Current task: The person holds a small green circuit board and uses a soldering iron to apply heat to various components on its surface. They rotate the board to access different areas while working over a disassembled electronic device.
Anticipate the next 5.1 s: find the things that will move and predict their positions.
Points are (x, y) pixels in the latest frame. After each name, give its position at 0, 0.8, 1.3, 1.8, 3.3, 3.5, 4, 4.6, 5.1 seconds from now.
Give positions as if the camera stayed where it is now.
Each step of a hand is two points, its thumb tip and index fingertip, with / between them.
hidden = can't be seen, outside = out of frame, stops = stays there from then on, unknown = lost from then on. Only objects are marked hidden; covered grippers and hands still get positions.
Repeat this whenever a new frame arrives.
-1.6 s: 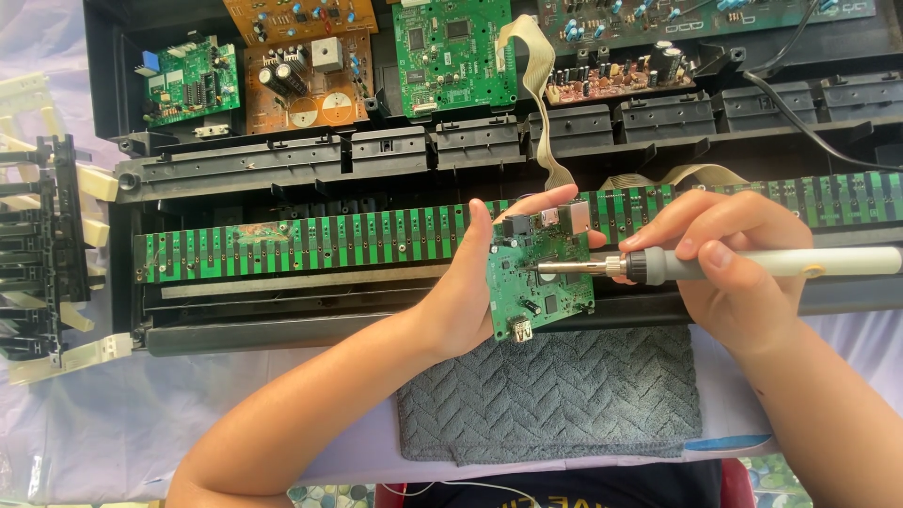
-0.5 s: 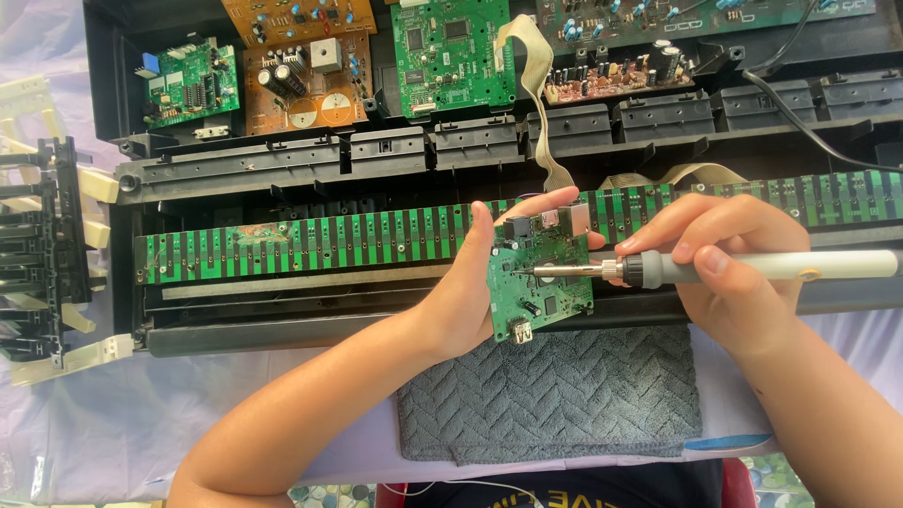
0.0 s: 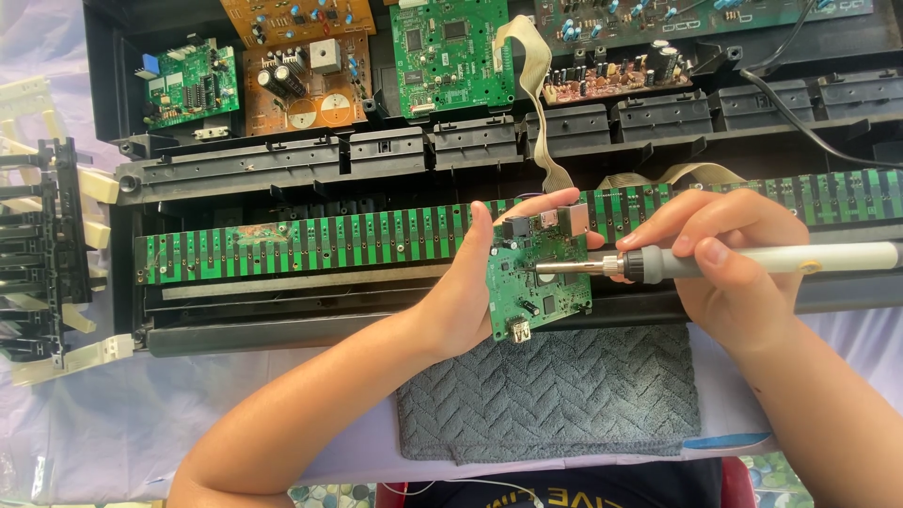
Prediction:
right hand: (702, 245)/(683, 250) (714, 237)/(698, 243) (716, 229)/(703, 233) (714, 232)/(697, 238) (715, 237)/(703, 239) (716, 237)/(702, 240) (718, 234)/(704, 241) (712, 242)/(701, 244) (718, 243)/(709, 247)

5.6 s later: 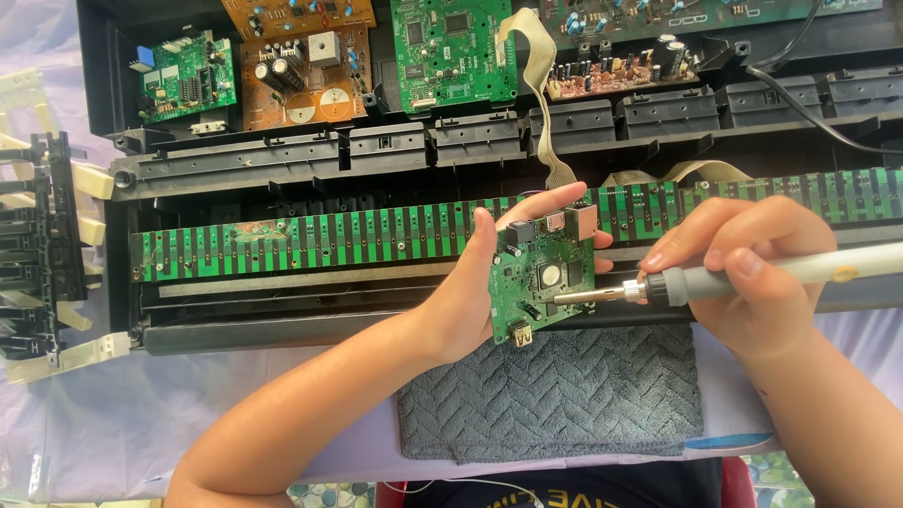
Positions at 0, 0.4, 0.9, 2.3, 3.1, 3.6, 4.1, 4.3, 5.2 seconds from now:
small green circuit board with ports: (543, 272) (544, 273) (545, 277) (511, 264) (508, 266) (476, 252) (463, 247) (465, 250) (490, 261)
white and grey soldering iron: (732, 278) (714, 281) (712, 281) (726, 323) (703, 278) (705, 322) (694, 344) (707, 338) (696, 326)
left hand: (483, 213)/(582, 191) (484, 216)/(583, 192) (486, 220)/(587, 196) (418, 256)/(524, 186) (425, 257)/(529, 196) (404, 297)/(463, 191) (402, 309)/(440, 195) (411, 312)/(446, 197) (466, 328)/(481, 218)
right hand: (726, 257)/(715, 259) (712, 262)/(698, 266) (716, 261)/(694, 268) (740, 310)/(701, 313) (707, 249)/(670, 278) (734, 309)/(680, 314) (717, 341)/(663, 331) (737, 337)/(679, 329) (709, 311)/(659, 317)

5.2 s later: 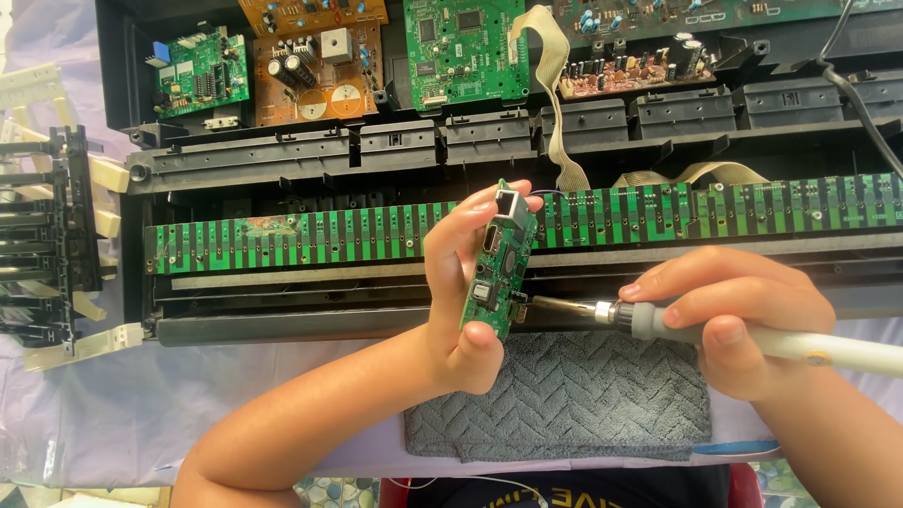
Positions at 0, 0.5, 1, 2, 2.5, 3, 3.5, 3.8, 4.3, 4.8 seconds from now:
white and grey soldering iron: (708, 330) (717, 308) (717, 309) (721, 315) (718, 320) (723, 306) (725, 299) (727, 299) (733, 295) (742, 283)
left hand: (474, 328)/(491, 217) (455, 318)/(493, 215) (461, 306)/(508, 212) (452, 299)/(503, 205) (442, 290)/(484, 191) (452, 288)/(504, 197) (431, 265)/(491, 183) (423, 254)/(483, 175) (415, 246)/(481, 172) (424, 240)/(500, 181)
right hand: (722, 315)/(669, 321) (745, 285)/(690, 295) (744, 290)/(689, 301) (756, 299)/(691, 307) (755, 306)/(687, 310) (762, 286)/(698, 295) (764, 277)/(696, 290) (762, 272)/(700, 290) (773, 262)/(706, 284) (782, 251)/(717, 275)

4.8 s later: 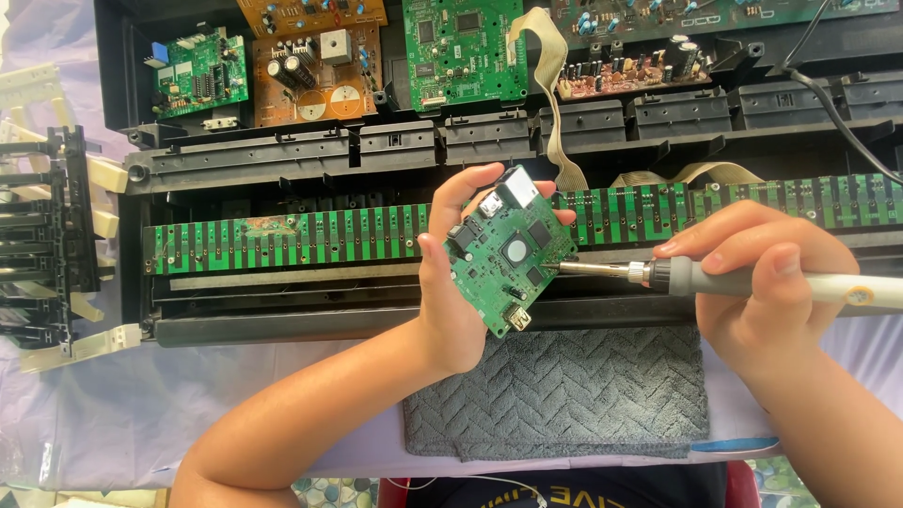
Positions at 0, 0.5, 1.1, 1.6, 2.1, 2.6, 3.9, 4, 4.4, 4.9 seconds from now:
small green circuit board with ports: (509, 251) (537, 254) (555, 257) (567, 259) stops
white and grey soldering iron: (739, 281) (755, 274) (804, 229) (810, 225) (775, 237) (767, 236) (768, 216) (771, 214) (765, 217) (747, 213)
left hand: (427, 237)/(501, 180) (487, 200)/(556, 176) (514, 181)/(573, 201) (541, 217)/(529, 183) (511, 432)/(521, 352) (417, 483)/(411, 406) unknown
right hand: (779, 248)/(715, 273) (806, 234)/(734, 262) (841, 177)/(767, 219) (824, 175)/(758, 216) (800, 186)/(742, 227) (784, 189)/(735, 222) (780, 171)/(733, 209) (782, 171)/(735, 209) (784, 176)/(741, 205) (764, 191)/(732, 190)

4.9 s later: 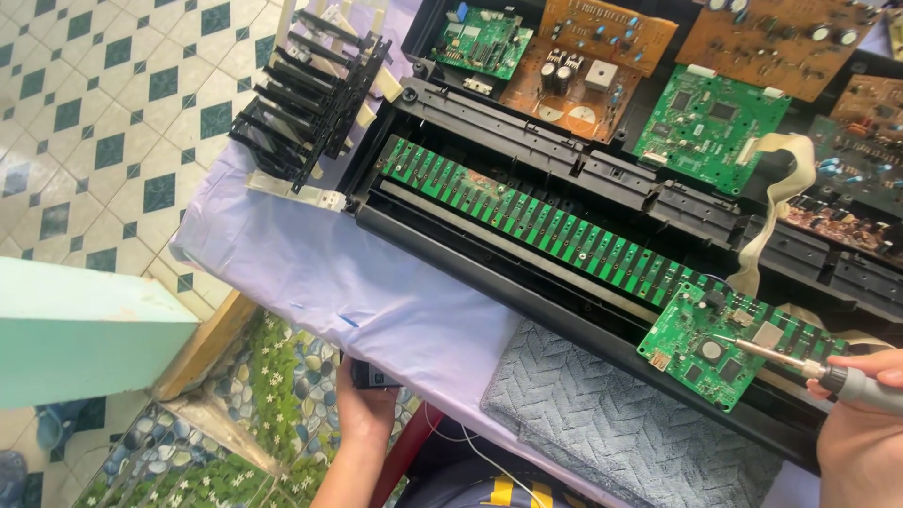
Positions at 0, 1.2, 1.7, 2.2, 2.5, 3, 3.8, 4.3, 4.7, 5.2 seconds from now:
white and grey soldering iron: (887, 398) outside outside (882, 392) (900, 386) outside outside outside outside (892, 431)
left hand: (350, 355)/(361, 346) (357, 342)/(361, 327) (407, 400)/(353, 379) (673, 381)/(709, 363) (679, 378)/(707, 359) (699, 370)/(703, 357) (679, 372)/(717, 358) (680, 374)/(720, 358) (682, 376)/(708, 350) (676, 370)/(699, 348)
right hand: outside/(884, 372) outside/(883, 381) outside/(891, 384) (826, 361)/(854, 369) (861, 369)/(884, 359) outside outside/(890, 386) (893, 400)/(873, 381) (887, 401)/(865, 380) (863, 401)/(855, 388)

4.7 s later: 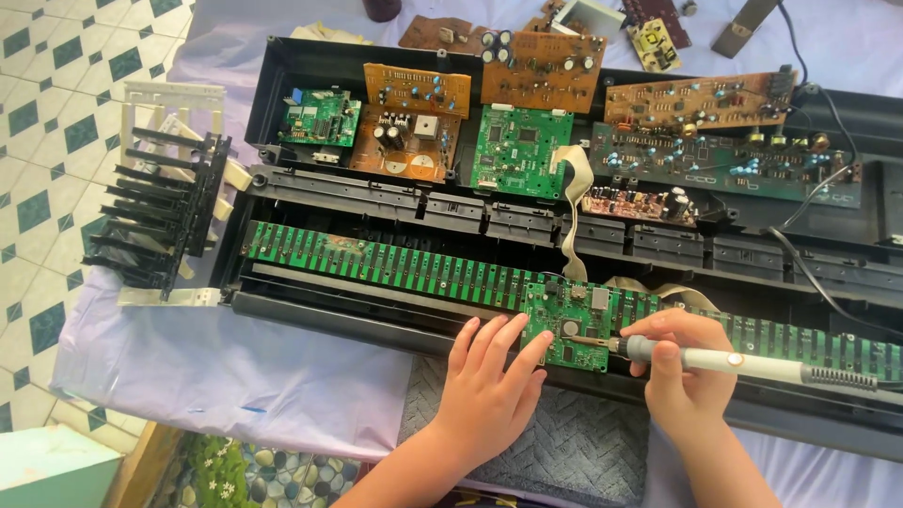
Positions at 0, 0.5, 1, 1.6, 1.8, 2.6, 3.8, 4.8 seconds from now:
white and grey soldering iron: (683, 357) (681, 365) (675, 366) (674, 371) (674, 368) (678, 369) (698, 352) (713, 357)
left hand: (537, 367)/(547, 340) (532, 364)/(542, 340) (528, 367)/(540, 336) (529, 366)/(540, 335) (530, 366)/(540, 335) (536, 371)/(545, 337) (532, 362)/(538, 349) (531, 359)/(532, 350)
right hand: (665, 343)/(656, 329) (656, 348)/(653, 338) (649, 345)/(651, 338) (648, 350)/(649, 338) (650, 343)/(649, 335) (652, 352)/(653, 326) (685, 336)/(676, 326) (700, 334)/(682, 330)

